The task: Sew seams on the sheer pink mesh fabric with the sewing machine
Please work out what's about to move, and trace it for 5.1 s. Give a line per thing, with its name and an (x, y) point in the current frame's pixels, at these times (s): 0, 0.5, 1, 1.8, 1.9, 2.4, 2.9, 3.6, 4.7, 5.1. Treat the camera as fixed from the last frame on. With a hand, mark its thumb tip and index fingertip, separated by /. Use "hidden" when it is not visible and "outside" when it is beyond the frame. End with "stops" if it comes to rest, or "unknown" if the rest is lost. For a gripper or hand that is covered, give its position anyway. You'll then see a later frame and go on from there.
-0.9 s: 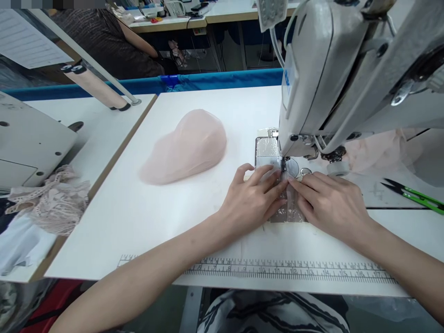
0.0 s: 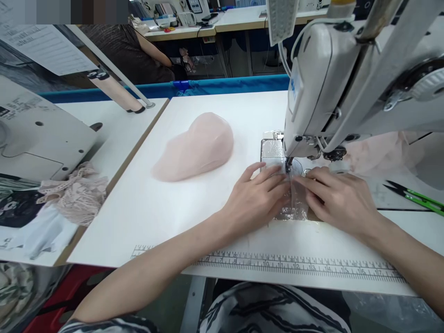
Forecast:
sheer pink mesh piece: (295, 196) (288, 189) (297, 172) (290, 188) (289, 186) (288, 187) (287, 177) (288, 179) (286, 176) (286, 175)
left hand: (288, 200)/(293, 188) (276, 201)/(280, 211) (294, 182)/(285, 182) (294, 208)/(284, 207) (292, 210)/(290, 206) (284, 215)/(294, 201) (283, 194)/(293, 182) (279, 196)/(288, 186) (279, 184)/(287, 175) (288, 193)/(287, 172)
right hand: (311, 189)/(297, 179) (306, 204)/(297, 199) (318, 174)/(314, 178) (308, 198)/(300, 203) (309, 197)/(302, 205) (307, 201)/(296, 205) (310, 184)/(296, 188) (305, 186)/(294, 188) (307, 181)/(291, 179) (307, 181)/(290, 176)

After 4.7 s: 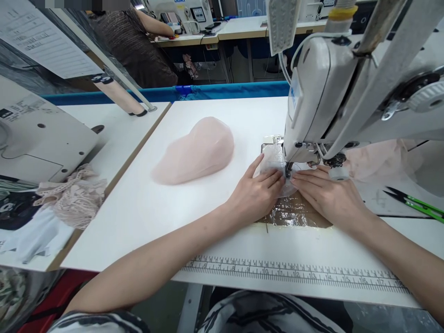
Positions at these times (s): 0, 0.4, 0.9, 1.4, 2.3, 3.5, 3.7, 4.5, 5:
sheer pink mesh piece: (286, 181) (286, 180) (282, 197) (286, 195) (298, 197) (293, 186) (292, 187) (292, 185) (290, 183)
left hand: (280, 189)/(288, 180) (288, 198)/(287, 177) (272, 181)/(283, 177) (272, 181)/(287, 182) (297, 212)/(296, 187) (288, 202)/(292, 185) (286, 204)/(289, 187) (288, 201)/(290, 183) (286, 200)/(289, 187)
right hand: (307, 186)/(291, 184) (307, 186)/(290, 181) (302, 196)/(284, 191) (295, 196)/(299, 190) (313, 185)/(294, 171) (304, 201)/(294, 200) (304, 204)/(295, 204) (305, 199)/(294, 199) (305, 203)/(292, 199)

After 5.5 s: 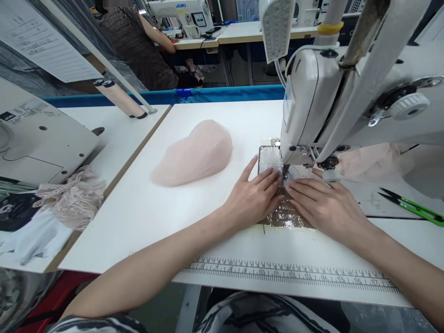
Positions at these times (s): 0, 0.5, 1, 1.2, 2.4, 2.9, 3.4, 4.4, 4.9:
sheer pink mesh piece: (284, 179) (288, 174) (292, 175) (290, 204) hidden (140, 323) (197, 144) (193, 155) hidden
left hand: (283, 195)/(284, 179) (283, 189)/(283, 170) (279, 191)/(287, 179) (278, 201)/(277, 205) unknown
right hand: (296, 197)/(288, 189) (295, 193)/(287, 183) (297, 200)/(288, 196) (306, 216)/(306, 214) unknown

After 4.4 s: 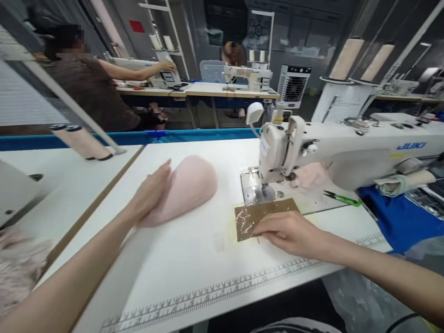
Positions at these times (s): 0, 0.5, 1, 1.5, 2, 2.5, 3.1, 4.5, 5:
sheer pink mesh piece: hidden (314, 174) (376, 193) (339, 237) (296, 250) (303, 241) (309, 286) (287, 236) (276, 237)
left hand: (168, 166)/(172, 160) (272, 227)/(279, 225) (317, 183)/(307, 172) (330, 232)/(318, 221) (271, 219)/(279, 224) (269, 210)/(267, 223) (316, 259)/(317, 272) (283, 219)/(275, 219) (281, 210)/(272, 211)
right hand: (269, 227)/(252, 231) (320, 171)/(311, 171) (381, 191)/(380, 187) (320, 211)/(343, 226) (300, 214)/(310, 227) (305, 221)/(307, 224) outside/(294, 253) (305, 184)/(293, 177) (279, 213)/(276, 212)

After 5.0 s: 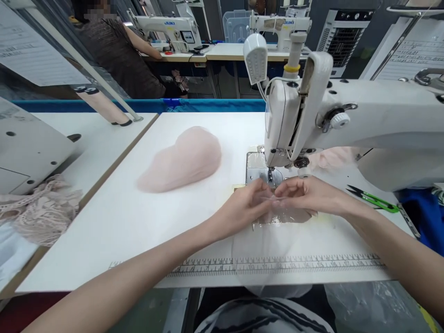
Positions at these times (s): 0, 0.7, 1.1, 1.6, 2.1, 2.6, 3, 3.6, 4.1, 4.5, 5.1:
sheer pink mesh piece: (269, 231) (265, 225) (264, 227) (265, 228) (268, 228) (269, 233) (275, 258) (278, 217) (280, 205) (280, 202) (278, 200)
left hand: (280, 202)/(270, 200) (272, 198)/(265, 198) (266, 199)/(271, 195) (270, 199)/(275, 194) (272, 202)/(269, 197) (274, 209)/(277, 201) (281, 226)/(278, 226) (266, 204)/(272, 198) (274, 204)/(274, 190) stops
right hand: (278, 205)/(277, 202) (279, 195)/(272, 197) (281, 197)/(275, 197) (283, 202)/(277, 200) (284, 202)/(276, 199) (294, 220)/(284, 223) (295, 231)/(290, 237) (275, 190)/(275, 192) (280, 191)/(277, 180) (280, 188)/(277, 176) (281, 187)/(276, 175)

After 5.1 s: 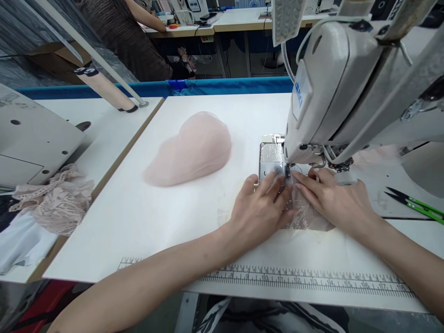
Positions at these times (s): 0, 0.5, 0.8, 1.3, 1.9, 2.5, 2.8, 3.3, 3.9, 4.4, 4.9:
sheer pink mesh piece: (297, 202) (295, 203) (297, 207) (302, 188) (295, 204) (291, 195) (290, 189) (290, 190) (299, 182) (292, 194) (292, 188)
left hand: (295, 207)/(292, 187) (293, 203)/(290, 189) (281, 226)/(278, 226) (277, 192)/(282, 199) (291, 221)/(283, 219) (279, 218)/(293, 207) (280, 203)/(293, 194) (280, 197)/(286, 195) (287, 185)/(282, 198) (286, 208)/(294, 199) (282, 196)/(292, 188)
right hand: (301, 186)/(295, 170) (309, 208)/(303, 200) unknown

